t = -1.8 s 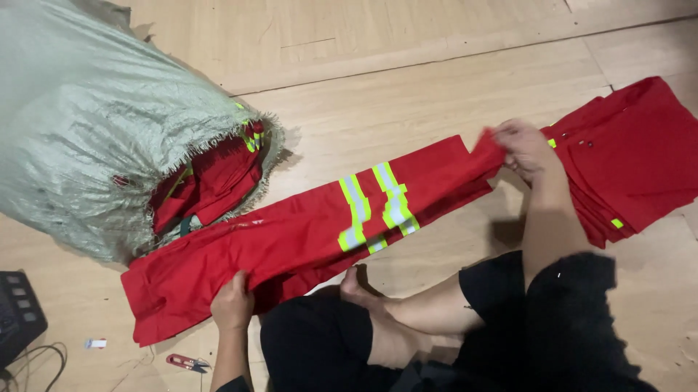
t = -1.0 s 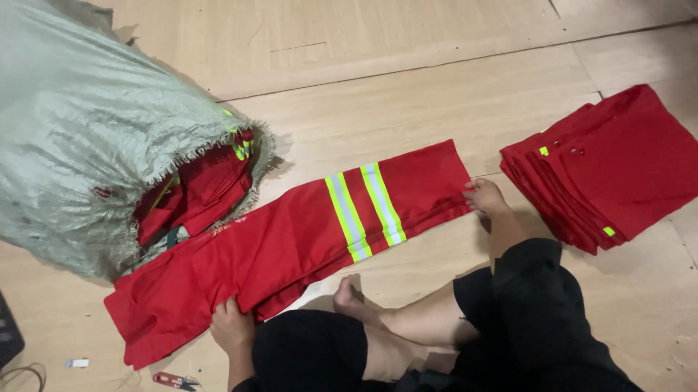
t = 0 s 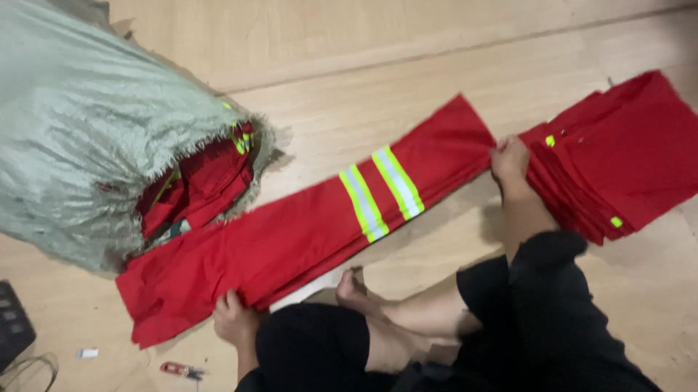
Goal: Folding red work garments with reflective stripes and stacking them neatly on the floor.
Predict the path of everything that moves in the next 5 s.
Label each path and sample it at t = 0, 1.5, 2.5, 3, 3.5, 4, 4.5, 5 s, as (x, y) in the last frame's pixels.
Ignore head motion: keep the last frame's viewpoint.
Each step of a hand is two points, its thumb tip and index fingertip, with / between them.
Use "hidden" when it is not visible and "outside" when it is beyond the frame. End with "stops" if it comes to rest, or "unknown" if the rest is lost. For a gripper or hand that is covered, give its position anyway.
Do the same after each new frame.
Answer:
red work trousers with reflective stripes: (305, 231) (313, 237) (305, 244) (305, 242) (304, 242) (297, 243) (402, 173) (402, 163)
left hand: (259, 308)/(231, 290) (301, 290)/(269, 264) (292, 294)/(252, 271) (289, 301)/(248, 275) (288, 301)/(245, 275) (285, 295)/(245, 272) (237, 300)/(224, 304) (275, 272)/(274, 282)
right hand: (493, 150)/(498, 149) (325, 233)/(345, 213) (409, 194)/(420, 167) (407, 176)/(413, 155) (477, 168)/(486, 169) (455, 182)/(464, 177) (448, 124)/(460, 97) (390, 198)/(403, 176)

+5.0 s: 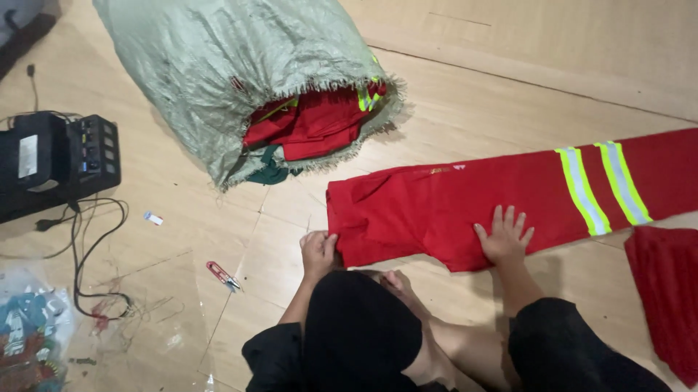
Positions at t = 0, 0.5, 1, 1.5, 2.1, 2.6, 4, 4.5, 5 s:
red work trousers with reflective stripes: (513, 196) (508, 194) (513, 194) (509, 194) (507, 202) (507, 201) (499, 207) (477, 207) (482, 203)
left hand: (336, 235)/(330, 244) (321, 232)/(320, 234) (340, 210)/(337, 211) (326, 212)/(326, 221) (324, 223)/(320, 226) (329, 211)/(310, 200) (345, 235)/(334, 228) (375, 227)/(376, 217) (402, 236)/(406, 233)
right hand: (476, 221)/(498, 206) (478, 223)/(500, 205) (478, 224)/(501, 206) (473, 217)/(498, 204) (421, 245)/(434, 215) (422, 244)/(436, 216) (424, 245)/(425, 230) (440, 247)/(441, 237) (436, 265)/(433, 252)

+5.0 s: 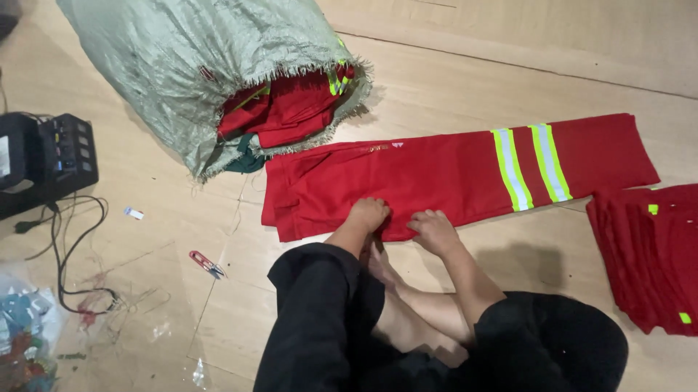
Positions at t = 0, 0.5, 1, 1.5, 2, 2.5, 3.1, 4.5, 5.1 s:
left hand: (379, 214)/(383, 212) (385, 232)/(388, 211) (396, 227)/(392, 210) (393, 211)/(389, 205) (316, 185)/(304, 181) (289, 215)/(272, 209) (388, 209)/(384, 202) (380, 219)/(382, 204) (388, 211)/(390, 210)
right hand: (412, 239)/(409, 227) (413, 216)/(412, 213) (414, 209)/(413, 203) (380, 249)/(381, 245) (386, 238)/(381, 225) (386, 236)/(383, 218) (385, 238)/(386, 217) (414, 218)/(416, 214) (418, 210)/(422, 214)

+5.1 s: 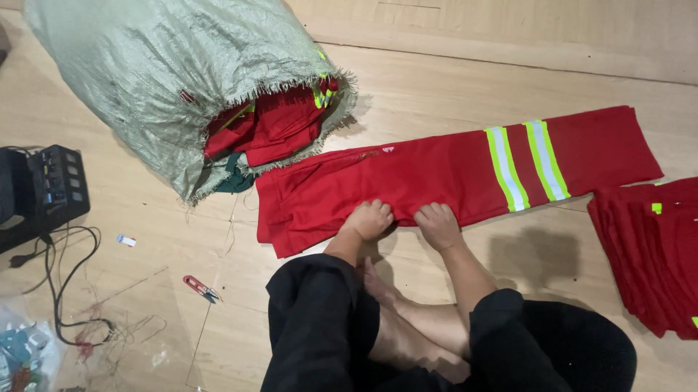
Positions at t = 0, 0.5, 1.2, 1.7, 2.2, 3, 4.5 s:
red work trousers with reflective stripes: (453, 176) (447, 176) (448, 180) (437, 180) (431, 178) (409, 193) (387, 194)
left hand: (386, 218)/(388, 217) (399, 237)/(405, 214) (401, 233)/(400, 214) (263, 225)/(264, 237) (260, 202)/(260, 210) (228, 221)/(215, 208) (310, 218)/(297, 189)
right hand: (415, 216)/(421, 220) (407, 225)/(411, 205) (478, 189)/(476, 195) (398, 220)/(402, 195) (391, 236)/(392, 210) (371, 239)/(375, 230) (382, 191)/(390, 167)

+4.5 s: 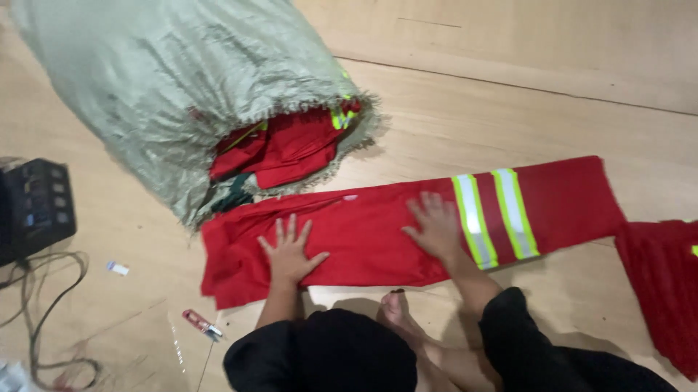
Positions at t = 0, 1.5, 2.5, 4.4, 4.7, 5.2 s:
red work trousers with reflective stripes: (409, 231) (439, 245) (390, 249) (391, 249) (389, 243) (470, 235)
left hand: (326, 255)/(311, 222) (383, 203)/(387, 202) (324, 266)/(308, 245) (339, 276)/(324, 257) (337, 270)/(323, 265) (386, 231)/(376, 203)
right hand: (404, 226)/(411, 201) (463, 225)/(469, 229) (447, 264)/(469, 245) (569, 268)/(588, 260) (475, 253)/(487, 254) (588, 243)/(615, 230)

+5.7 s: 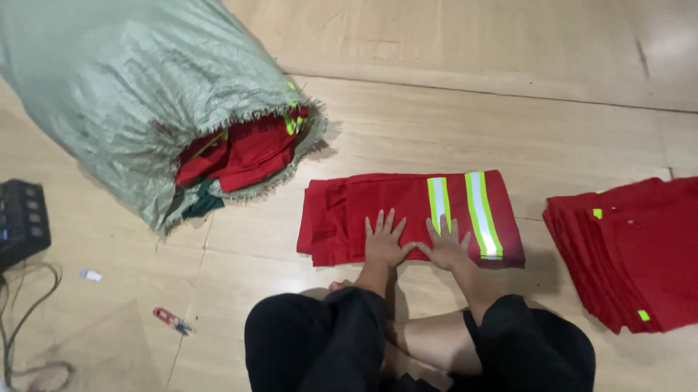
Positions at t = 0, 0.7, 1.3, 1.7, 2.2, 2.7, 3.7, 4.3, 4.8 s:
red work trousers with reflective stripes: (406, 216) (413, 219) (406, 216) (403, 215) (401, 215) (398, 209) (391, 218) (382, 218) (394, 206)
left hand: (417, 242)/(404, 221) (307, 237)/(304, 233) (314, 256)/(315, 244) (325, 255)/(323, 249) (322, 262)/(325, 263) (331, 234)/(327, 222) (303, 242)/(302, 220) (419, 207)/(396, 185) (399, 215)/(385, 206)
right hand: (418, 242)/(428, 221) (417, 241)/(428, 221) (315, 201)/(319, 195) (303, 191)/(314, 183) (304, 183)/(322, 186) (312, 177)/(331, 179) (365, 221)/(374, 198) (468, 235)/(480, 228) (467, 203)/(465, 185)

